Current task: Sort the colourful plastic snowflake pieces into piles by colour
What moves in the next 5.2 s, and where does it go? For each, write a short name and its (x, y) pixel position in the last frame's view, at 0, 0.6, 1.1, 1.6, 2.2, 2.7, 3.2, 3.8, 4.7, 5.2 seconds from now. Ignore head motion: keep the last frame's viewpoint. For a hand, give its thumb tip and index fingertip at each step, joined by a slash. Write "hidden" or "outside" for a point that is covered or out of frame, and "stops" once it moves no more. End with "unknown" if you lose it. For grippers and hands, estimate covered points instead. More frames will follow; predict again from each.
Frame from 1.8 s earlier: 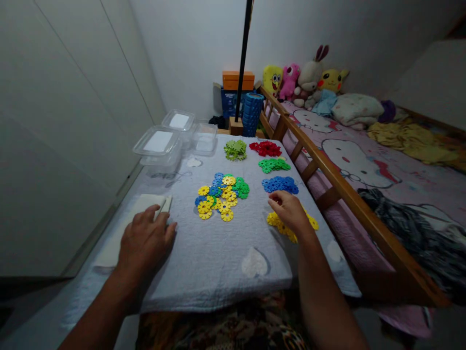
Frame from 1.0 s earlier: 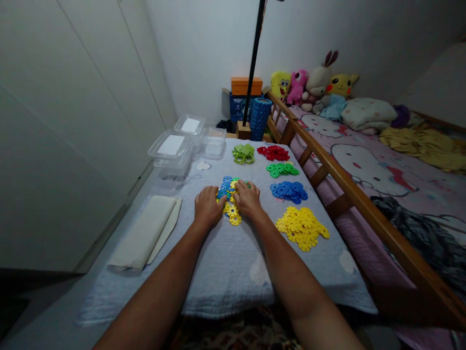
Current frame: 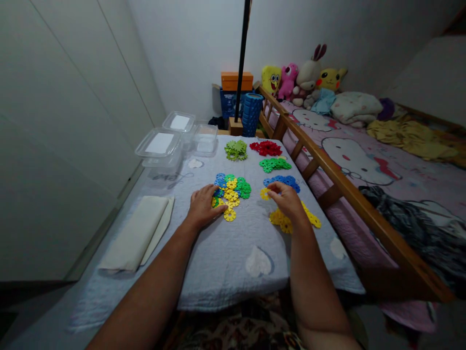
yellow snowflake piece: (265, 194) (296, 207) hidden hidden hidden hidden hidden hidden hidden hidden
green snowflake piece: hidden hidden hidden hidden (244, 188) (242, 189) (270, 163) (272, 162) hidden hidden
green snowflake piece: hidden hidden hidden hidden hidden hidden (242, 193) (242, 193) (242, 191) (254, 181)
left hand: (224, 205)/(220, 188) (224, 206)/(219, 189) (224, 205)/(220, 189) (224, 204)/(219, 187) (221, 197)/(216, 185) (217, 191)/(214, 185) stops
right hand: (268, 193)/(265, 191) (299, 213)/(294, 214) (267, 198)/(264, 195) (232, 189)/(235, 180) (248, 192)/(245, 185) (246, 186)/(243, 185) (272, 164)/(271, 162) (274, 163)/(273, 161) (244, 195)/(243, 190) (257, 179)/(255, 181)

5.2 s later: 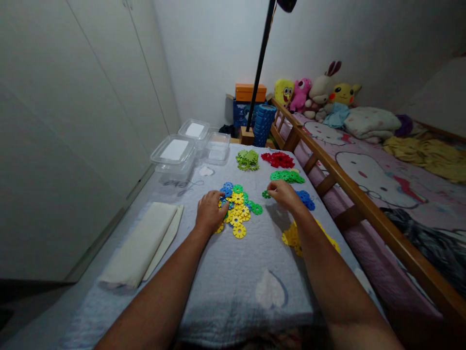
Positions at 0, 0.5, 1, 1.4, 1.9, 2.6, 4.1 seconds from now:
green snowflake piece: (267, 194) (293, 176) hidden hidden hidden hidden hidden
green snowflake piece: (257, 209) (257, 209) (257, 209) (257, 209) (256, 208) (290, 172) hidden
right hand: (270, 193)/(268, 194) (293, 176)/(293, 177) unknown

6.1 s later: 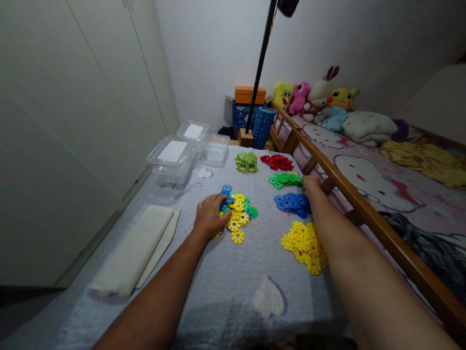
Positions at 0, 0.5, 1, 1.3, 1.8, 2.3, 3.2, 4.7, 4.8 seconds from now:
yellow snowflake piece: (240, 197) (240, 197) (240, 197) (240, 197) (240, 200) (252, 196) (310, 231) hidden hidden
left hand: (229, 210)/(228, 198) (229, 211)/(228, 199) (229, 212)/(228, 199) (231, 215)/(229, 200) (235, 244)/(231, 205) (235, 236)/(232, 204) (235, 231)/(231, 203) (230, 215)/(232, 204) (229, 214)/(230, 203)
right hand: (300, 177)/(298, 176) (286, 179)/(285, 176) (242, 204)/(239, 194) (242, 205)/(238, 199) (246, 201)/(241, 201) (258, 196)/(255, 195) (310, 231)/(306, 230) (246, 212)/(241, 210) (250, 210)/(245, 209)

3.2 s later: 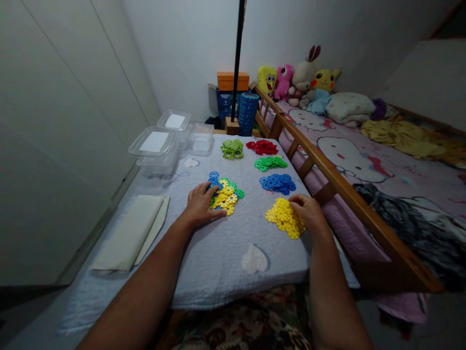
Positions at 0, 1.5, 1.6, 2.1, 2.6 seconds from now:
yellow snowflake piece: hidden (230, 195) (233, 193) (237, 193) (275, 195)
left hand: (224, 212)/(219, 188) (218, 197)/(219, 188) (217, 196)/(218, 187) (209, 191)/(211, 183) (209, 192)/(209, 184)
right hand: (290, 204)/(287, 204) (233, 194)/(229, 193) (236, 191)/(231, 192) (242, 190)/(238, 189) (279, 192)/(277, 191)

